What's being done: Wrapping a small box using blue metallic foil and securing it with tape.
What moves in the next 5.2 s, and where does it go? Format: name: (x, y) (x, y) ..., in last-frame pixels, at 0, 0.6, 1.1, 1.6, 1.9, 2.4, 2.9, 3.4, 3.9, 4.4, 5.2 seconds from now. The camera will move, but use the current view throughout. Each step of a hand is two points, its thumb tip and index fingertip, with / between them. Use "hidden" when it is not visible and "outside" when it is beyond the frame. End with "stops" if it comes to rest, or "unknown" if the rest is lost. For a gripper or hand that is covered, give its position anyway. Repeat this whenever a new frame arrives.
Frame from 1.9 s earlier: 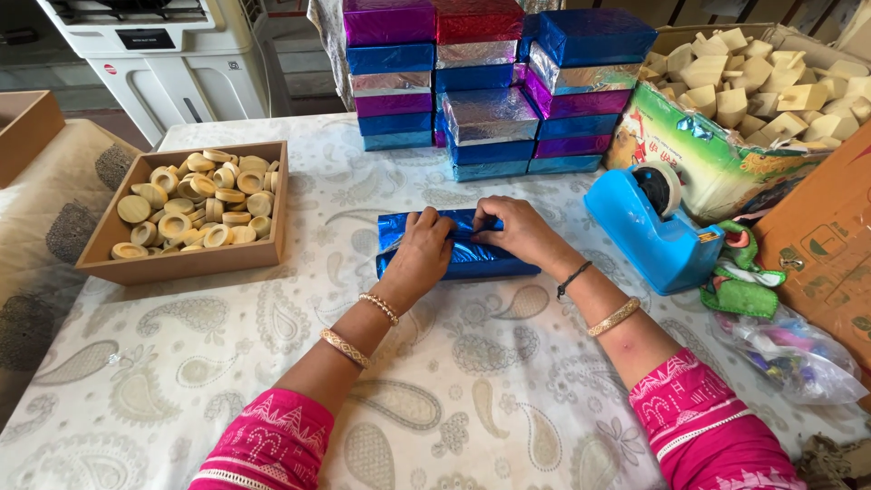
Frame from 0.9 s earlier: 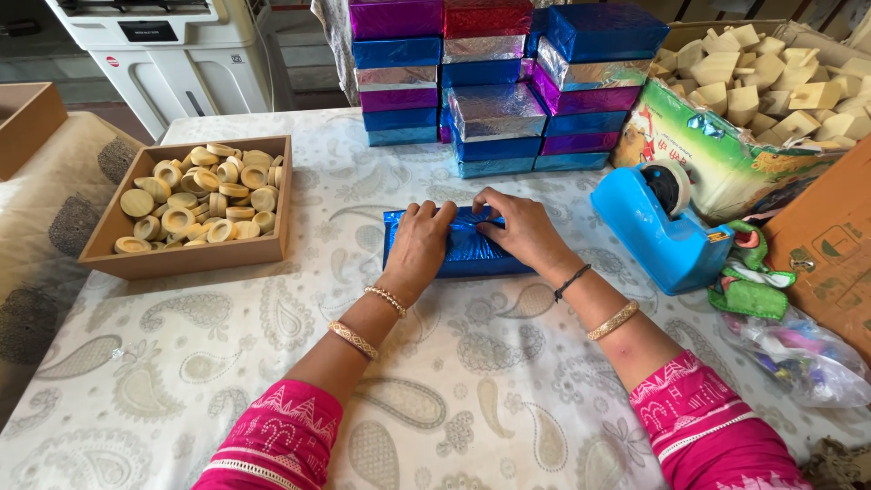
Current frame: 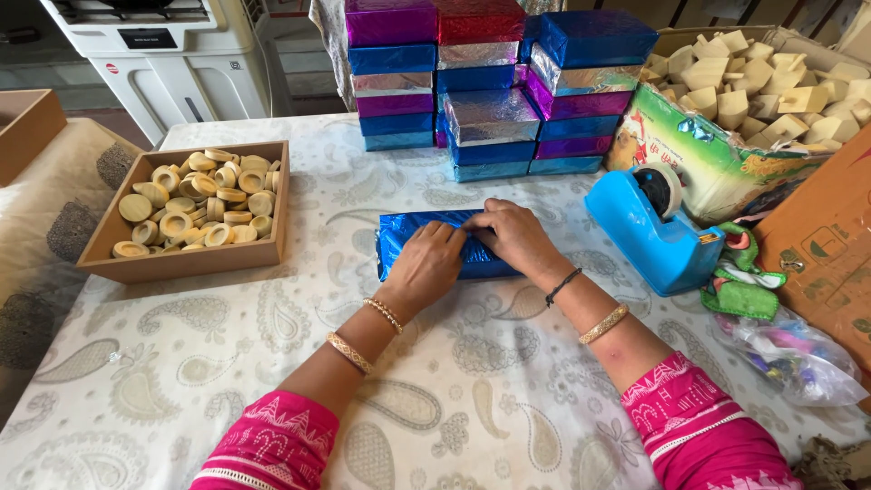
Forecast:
piece of clear tape: hidden hidden hidden hidden hidden (694, 214) (702, 225) (702, 234) (703, 253) (665, 239) (467, 220)
right hand: (477, 234)/(468, 228) (498, 221)/(494, 210) (657, 173)/(666, 163) (705, 210)/(702, 216) (697, 216)/(704, 218) (698, 214)/(709, 213) (707, 233)/(728, 217) (704, 241)/(705, 238) (704, 254)/(702, 254) (665, 240)/(662, 239) (467, 227)/(472, 223)

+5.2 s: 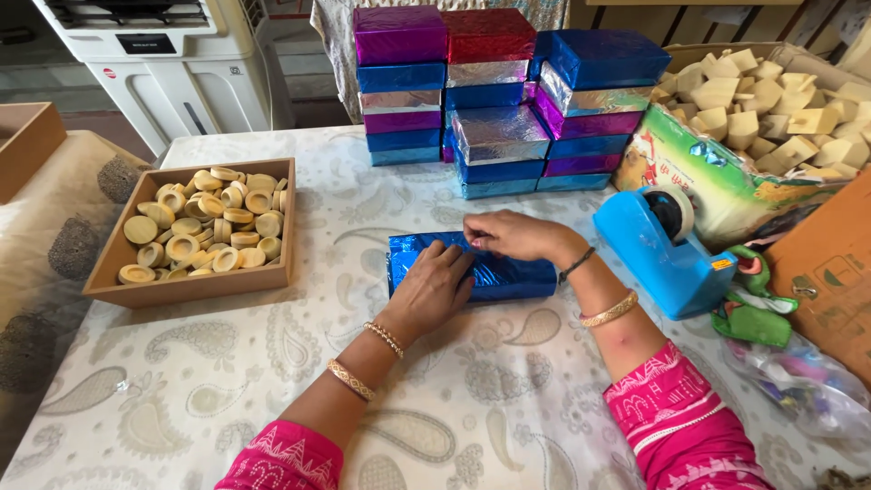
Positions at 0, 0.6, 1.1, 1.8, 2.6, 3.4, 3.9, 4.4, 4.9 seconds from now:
piece of clear tape: (472, 240) (472, 238) (472, 237) (492, 216) (480, 238) hidden hidden hidden hidden
right hand: (472, 246)/(478, 242) (470, 249)/(472, 242) (470, 252)/(477, 230) (486, 222)/(497, 215) (485, 246)/(477, 236) (480, 248)/(466, 241) (475, 249)/(466, 240) (472, 246)/(469, 241) (479, 243)/(478, 240)

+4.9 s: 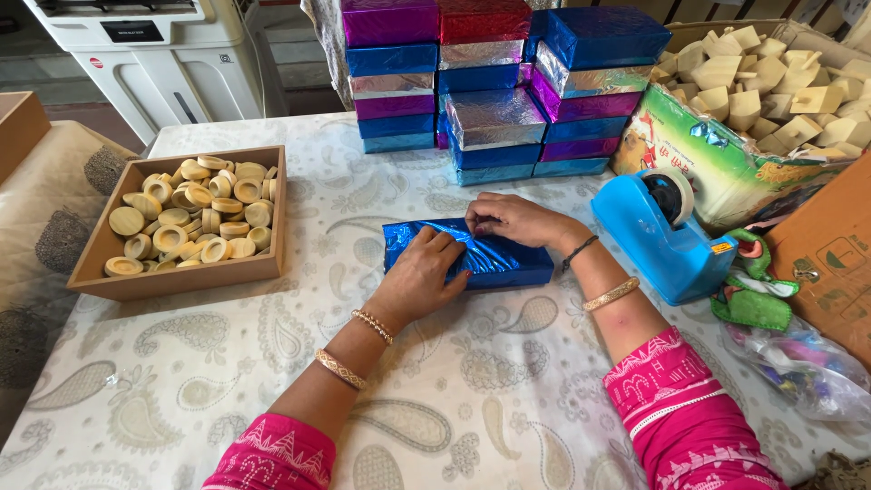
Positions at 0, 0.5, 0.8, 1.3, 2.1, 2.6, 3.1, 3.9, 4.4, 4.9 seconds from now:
box wrapped in blue metallic foil: (470, 256) (469, 256) (469, 257) (470, 255) (471, 259) (470, 258) (469, 256) (467, 256) (465, 256) (452, 252)
piece of clear tape: hidden (479, 225) (477, 228) (515, 194) (467, 229) (465, 231) hidden hidden hidden hidden
left hand: (466, 275)/(462, 249) (466, 275)/(462, 250) (467, 276)/(463, 251) (467, 276)/(461, 253) (467, 277)/(463, 247) (467, 276)/(457, 256) (467, 276)/(456, 255) (466, 275)/(458, 253) (442, 248)/(422, 208) (440, 260)/(412, 236)
right hand: (476, 233)/(475, 230) (481, 231)/(480, 226) (477, 238)/(480, 225) (508, 200)/(517, 193) (466, 237)/(467, 221) (466, 237)/(464, 225) (467, 232)/(469, 209) (468, 215)/(478, 202) (505, 275)/(498, 239) (499, 244)/(497, 196)

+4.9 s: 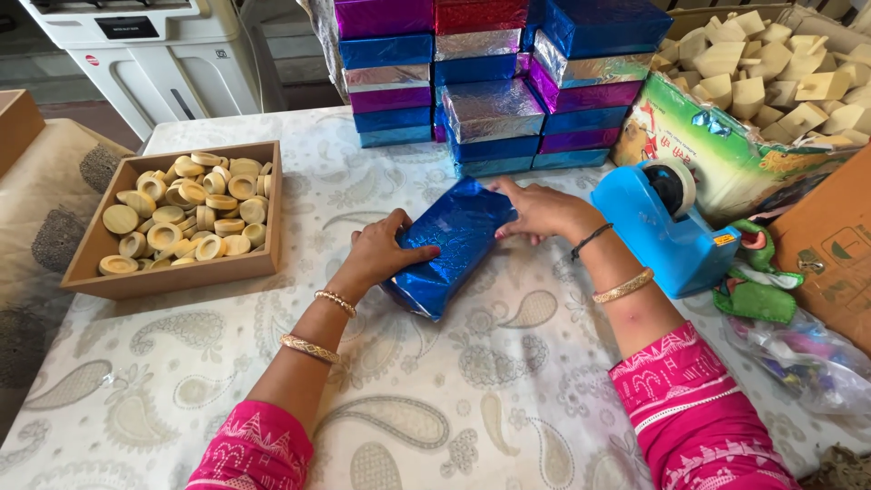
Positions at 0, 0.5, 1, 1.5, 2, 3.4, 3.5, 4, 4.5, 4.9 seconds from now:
box wrapped in blue metallic foil: (450, 246) (444, 234) (448, 205) (449, 214) stops
left hand: (438, 255)/(410, 231) (447, 249)/(406, 212) (446, 243)/(410, 206) (447, 218)/(386, 173) (446, 179)/(418, 121) (434, 189)/(458, 173) (434, 188)/(455, 172) (434, 182)/(441, 146) (433, 183)/(449, 161) (433, 187)/(454, 177)
right hand: (498, 239)/(495, 190) (477, 198)/(486, 167) (478, 178)/(487, 130) (467, 184)/(467, 159) (461, 182)/(468, 157) (476, 183)/(468, 134) (474, 183)/(465, 137) (467, 186)/(456, 154) (473, 183)/(470, 157) (475, 186)/(479, 152)

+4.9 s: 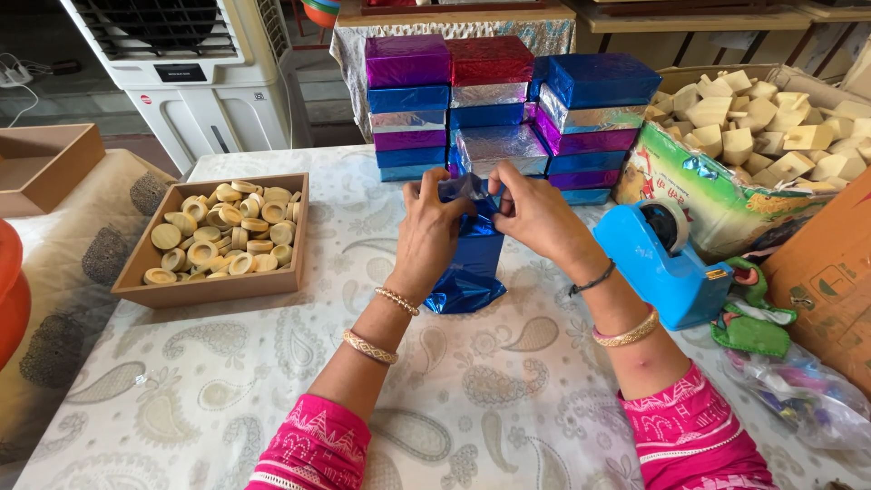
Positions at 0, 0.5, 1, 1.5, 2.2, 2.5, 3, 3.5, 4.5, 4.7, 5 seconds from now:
left hand: (454, 220)/(474, 212) (460, 214)/(469, 207) (457, 215)/(464, 195) (449, 225)/(468, 217) (444, 212)/(460, 201) (437, 213)/(416, 178) (426, 215)/(420, 191) (427, 187)/(418, 176) (433, 220)/(439, 217) (435, 221)/(442, 221) (438, 223)/(444, 228)
right hand: (493, 220)/(498, 190) (481, 222)/(483, 194) (477, 225)/(476, 196) (484, 212)/(483, 193) (478, 225)/(470, 213) (473, 225)/(450, 217) (475, 227)/(446, 216) (473, 228)/(443, 211) (475, 218)/(462, 195) stops

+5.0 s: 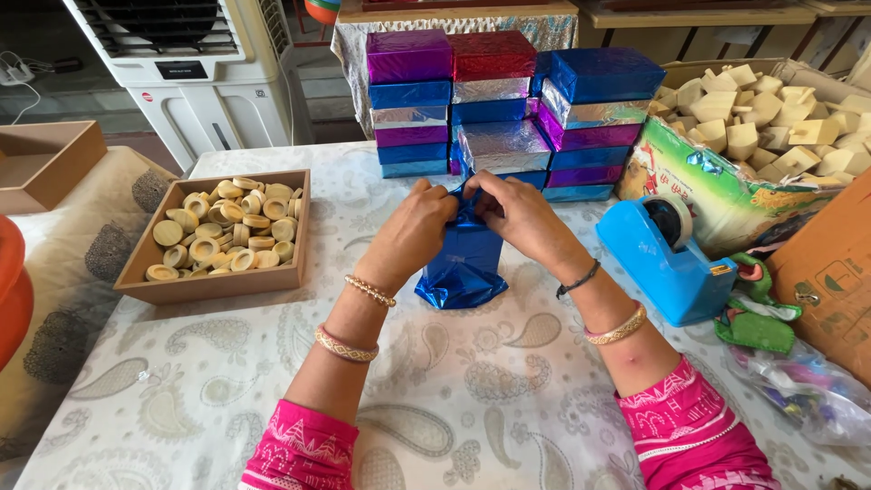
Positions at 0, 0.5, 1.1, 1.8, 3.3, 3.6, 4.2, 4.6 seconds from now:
box wrapped in blue metallic foil: (463, 248) (462, 248) (465, 248) (476, 249) (489, 246) (486, 246) (478, 248) (475, 249)
left hand: (440, 219)/(446, 224) (442, 221)/(456, 214) (445, 233)/(460, 225) (456, 245)/(471, 206) (464, 255)/(475, 230) (458, 255)/(475, 226) (464, 229)/(467, 197) (460, 216)/(468, 194)
right hand: (482, 215)/(470, 193) (481, 210)/(475, 191) (481, 202)/(479, 187) (484, 197)/(483, 182) (475, 173)/(475, 166) (492, 181)/(500, 168) (475, 218)/(482, 183) (485, 211)/(479, 176)

